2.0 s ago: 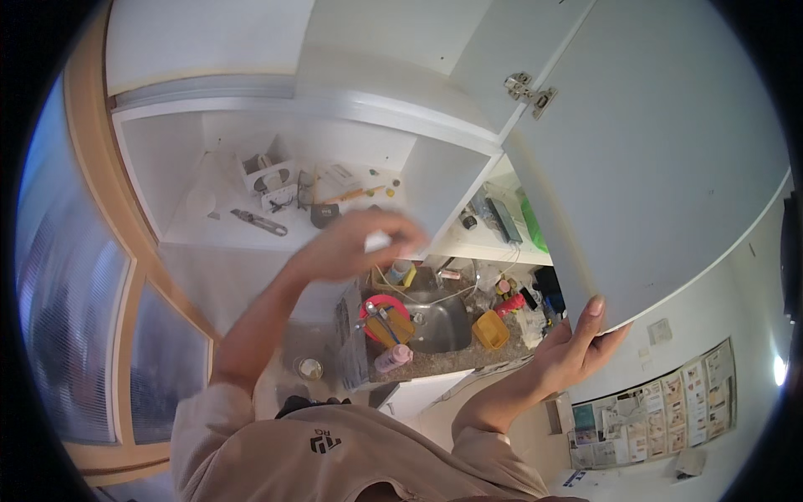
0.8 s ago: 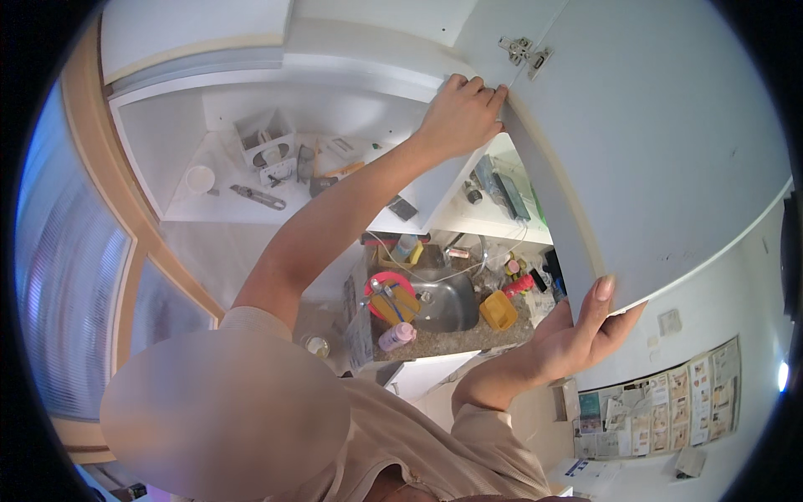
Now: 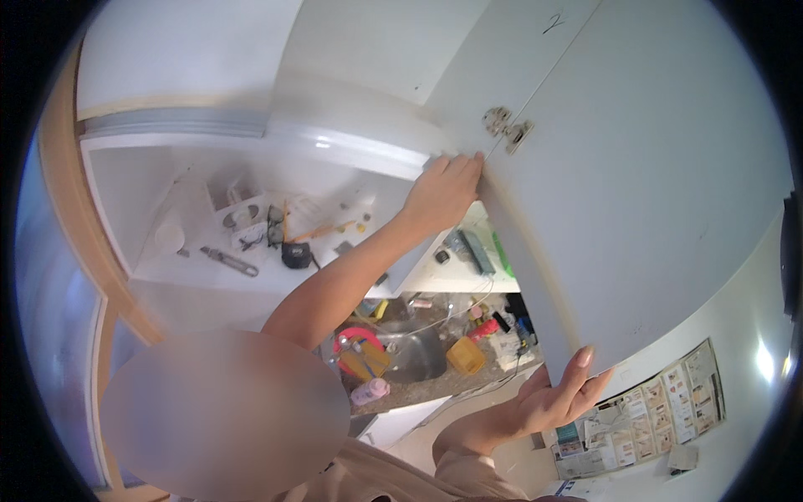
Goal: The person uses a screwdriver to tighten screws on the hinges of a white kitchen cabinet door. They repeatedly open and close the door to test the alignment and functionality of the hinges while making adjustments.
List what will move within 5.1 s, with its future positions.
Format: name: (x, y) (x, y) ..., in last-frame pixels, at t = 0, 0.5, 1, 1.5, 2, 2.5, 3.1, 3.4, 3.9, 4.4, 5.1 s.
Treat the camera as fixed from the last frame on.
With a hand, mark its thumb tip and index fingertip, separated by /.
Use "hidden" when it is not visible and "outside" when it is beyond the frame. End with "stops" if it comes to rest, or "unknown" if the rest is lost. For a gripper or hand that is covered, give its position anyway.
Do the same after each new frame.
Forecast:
white cabinet door with taped edge: (634, 188) (659, 157) (666, 160) (661, 162) (653, 191) (633, 198) (626, 191) (623, 188) (624, 210) (626, 211) (626, 231)
left hand: (473, 198)/(478, 155) (475, 200)/(480, 158) (477, 198)/(481, 157) (477, 195)/(481, 160) (475, 201)/(483, 171) (288, 459)/(297, 457) (301, 462)/(310, 461) (301, 467)/(308, 465) (295, 458)/(299, 454) (465, 163)/(463, 129) (502, 109)/(489, 119)
right hand: (590, 354)/(609, 332) (576, 370)/(604, 350) (555, 349)/(582, 333) (545, 332)/(572, 319) (508, 226)/(517, 219) (527, 243)/(533, 234) (531, 240)/(545, 226) (532, 236)/(547, 223) (527, 243)/(544, 231) (512, 236)/(519, 227) (489, 199)/(495, 193)

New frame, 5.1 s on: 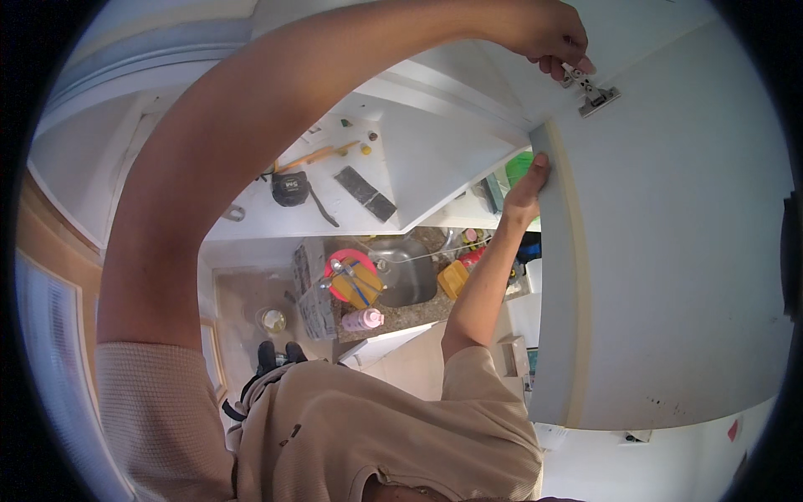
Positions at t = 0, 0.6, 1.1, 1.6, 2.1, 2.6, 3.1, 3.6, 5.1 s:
white cabinet door with taped edge: (671, 238) (674, 234) (665, 233) (662, 237) (673, 223) (683, 231) (686, 233) (682, 230) (642, 225)
left hand: (589, 63)/(563, 64) (590, 82)/(563, 66) (584, 88)/(559, 45) (580, 74)/(559, 65) (561, 49)/(545, 58) (576, 56)/(572, 53) (578, 61)/(574, 59) (572, 57)/(571, 57) (228, 213)/(227, 199)
right hand: (535, 151)/(540, 144) (551, 153)/(557, 141) (543, 154)/(550, 143) (540, 157)/(547, 146) (545, 157)/(552, 144) (559, 166)/(559, 147) (560, 180)/(565, 158) (593, 268)/(598, 249) (595, 248)/(611, 241)

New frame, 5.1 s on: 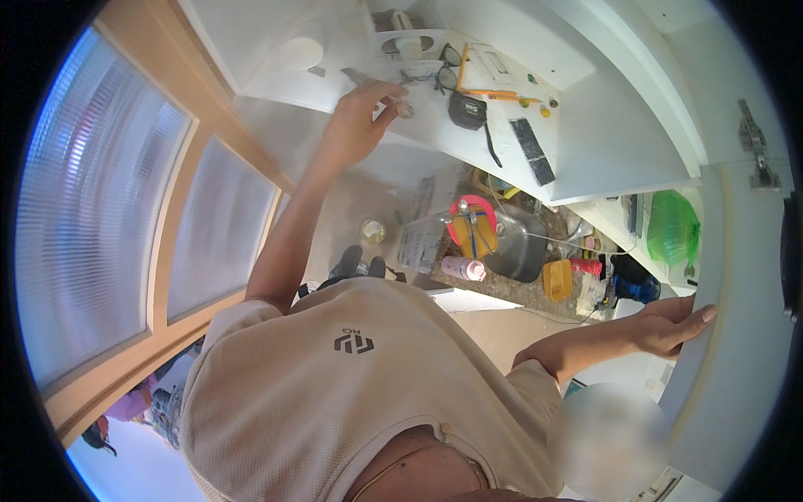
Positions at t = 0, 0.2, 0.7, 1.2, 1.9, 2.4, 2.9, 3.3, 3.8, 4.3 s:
white cabinet door with taped edge: (740, 320) (731, 323) (724, 319) (728, 320) (747, 270) stops
stubby black and silver screwdriver: hidden hidden hidden hidden (621, 195) hidden hidden hidden (611, 193) (587, 237)
left hand: (400, 106)/(403, 93) (425, 115)/(430, 102) (424, 115)/(427, 102) (445, 31)/outside unknown
right hand: (711, 310)/(724, 312) (708, 318)/(718, 317) (684, 338)/(706, 344) (659, 329)/(685, 336) (630, 210)/(642, 202) (598, 178)/(612, 175) (599, 179)/(612, 178) (599, 186)/(617, 179) (604, 192)/(617, 187) (580, 234)/(589, 233)

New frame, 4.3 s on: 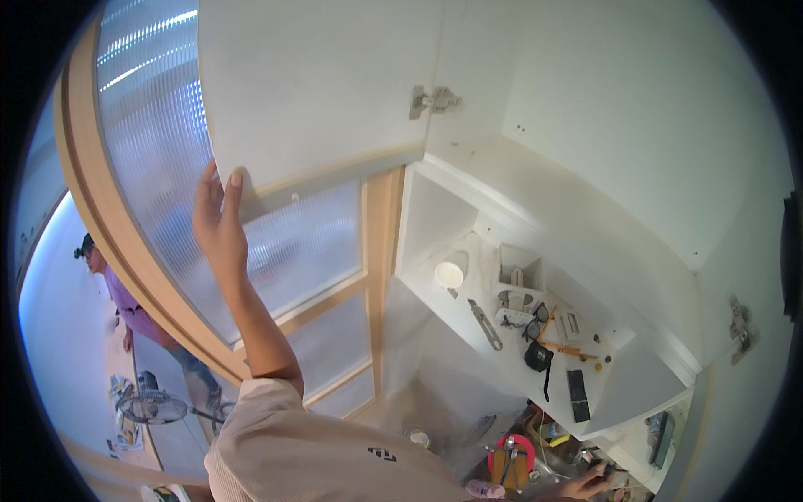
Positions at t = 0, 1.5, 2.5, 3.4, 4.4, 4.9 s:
white cabinet door with metal handle strip: (314, 88) (456, 171) stops
stubby black and silver screwdriver: (606, 471) (729, 283) hidden (734, 303) (734, 281) (738, 276)
left hand: (236, 175)/(219, 161) (723, 290)/(735, 284) (731, 300)/(743, 298) (729, 311)/(735, 288) (737, 298)/(724, 280) (740, 288)/(732, 271)
right hand: (600, 466)/(610, 468) (643, 472)/(656, 467) (655, 463)/(676, 456) outside outside/(661, 501) outside

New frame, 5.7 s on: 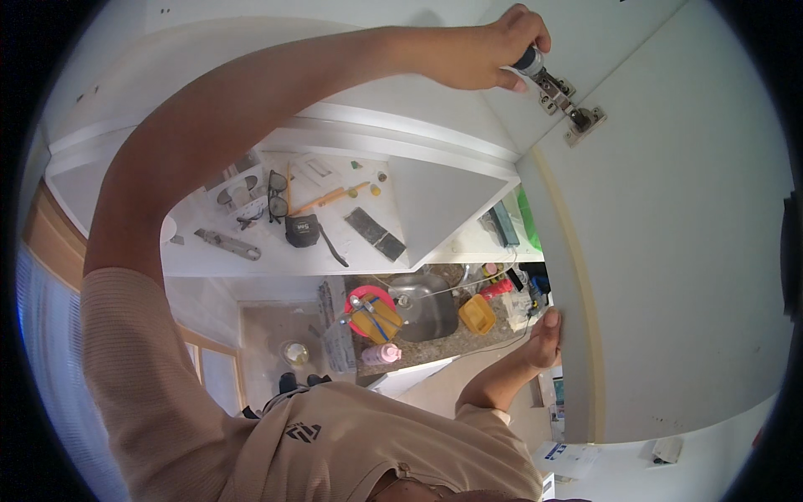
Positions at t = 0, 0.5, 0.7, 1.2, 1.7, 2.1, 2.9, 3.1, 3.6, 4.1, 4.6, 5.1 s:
white cabinet door with taped edge: (671, 238) (673, 232) (674, 234) (673, 237) (675, 236) (677, 239) (671, 242) (671, 236) (666, 240) (663, 239) (660, 255) (660, 259)
stubby black and silver screwdriver: (531, 61) (524, 58) (534, 57) (540, 52) (530, 50) (517, 55) (487, 67) (504, 70) (518, 76) (524, 81) (522, 80) (516, 78)
left hand: (539, 78)/(532, 48) (543, 71)/(534, 48) (545, 78)/(527, 48) (547, 61)/(521, 45) (543, 59)/(520, 31) (548, 60)/(520, 46) (501, 81)/(482, 61) (508, 85)/(497, 59) (514, 85)/(509, 65) (518, 79)/(506, 66) (518, 87)/(513, 66) (512, 89)/(508, 64)

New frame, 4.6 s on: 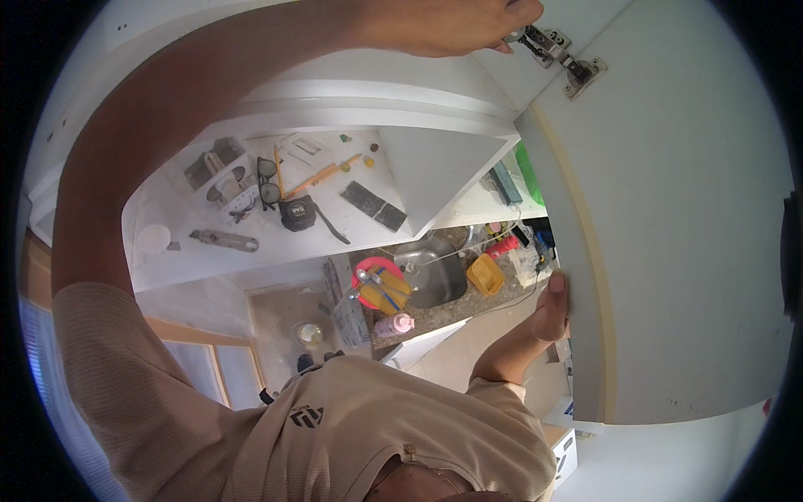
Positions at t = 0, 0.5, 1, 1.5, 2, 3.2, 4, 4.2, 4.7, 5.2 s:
stubby black and silver screwdriver: (514, 34) (508, 32) (502, 49) (510, 29) (495, 32) (497, 40) (456, 29) (400, 28) (393, 8) (393, 8)
left hand: (511, 42)/(503, 21) (504, 44)/(497, 19) (520, 51)/(496, 32) (512, 46)/(489, 21) (497, 51)/(478, 24) (518, 38)/(494, 51) (481, 47)/(452, 42) (398, 41)/(395, 27) (534, 62)/(557, 41) (543, 67)/(559, 41)
right hand: (549, 282)/(573, 266) (546, 279)/(571, 260) (553, 282)/(586, 268) (555, 276)/(582, 265) (549, 278)/(584, 262) (554, 276)/(575, 260) (552, 269)/(574, 249) (549, 260)/(572, 242) (561, 265)/(577, 253) (563, 270)/(585, 262)

